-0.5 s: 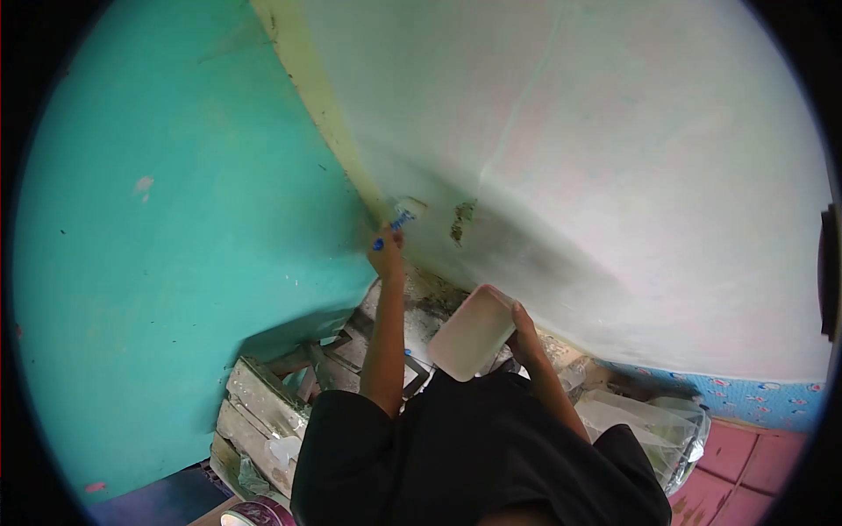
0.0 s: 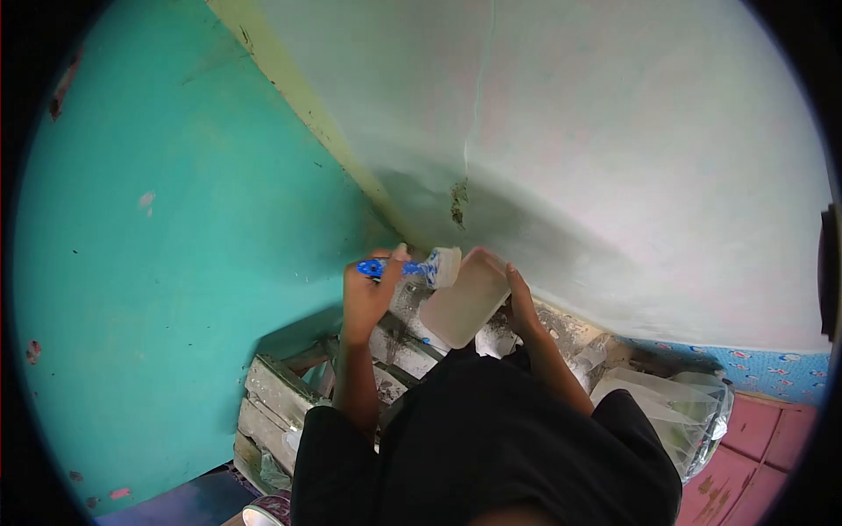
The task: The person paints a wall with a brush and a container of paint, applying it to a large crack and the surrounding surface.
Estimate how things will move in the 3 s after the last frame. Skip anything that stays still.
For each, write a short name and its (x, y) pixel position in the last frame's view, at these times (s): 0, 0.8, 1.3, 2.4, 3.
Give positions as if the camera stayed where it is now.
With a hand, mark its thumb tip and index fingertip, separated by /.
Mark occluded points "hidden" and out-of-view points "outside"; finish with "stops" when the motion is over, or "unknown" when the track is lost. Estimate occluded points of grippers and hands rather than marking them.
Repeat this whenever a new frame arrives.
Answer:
paintbrush with blue handle: (414, 268) (466, 288) (439, 294) (425, 241) (398, 181)
rectangular pink paint container: (466, 300) (478, 303) (493, 297) (516, 317) (504, 302)
left hand: (401, 252)/(403, 258) (475, 275)/(459, 282) (415, 277)/(427, 287) (418, 247)/(421, 245) (378, 191)/(389, 186)
right hand: (512, 266)/(495, 267) (527, 276)/(506, 272) (545, 277)/(523, 272) (563, 303)/(544, 299) (554, 289)/(537, 284)

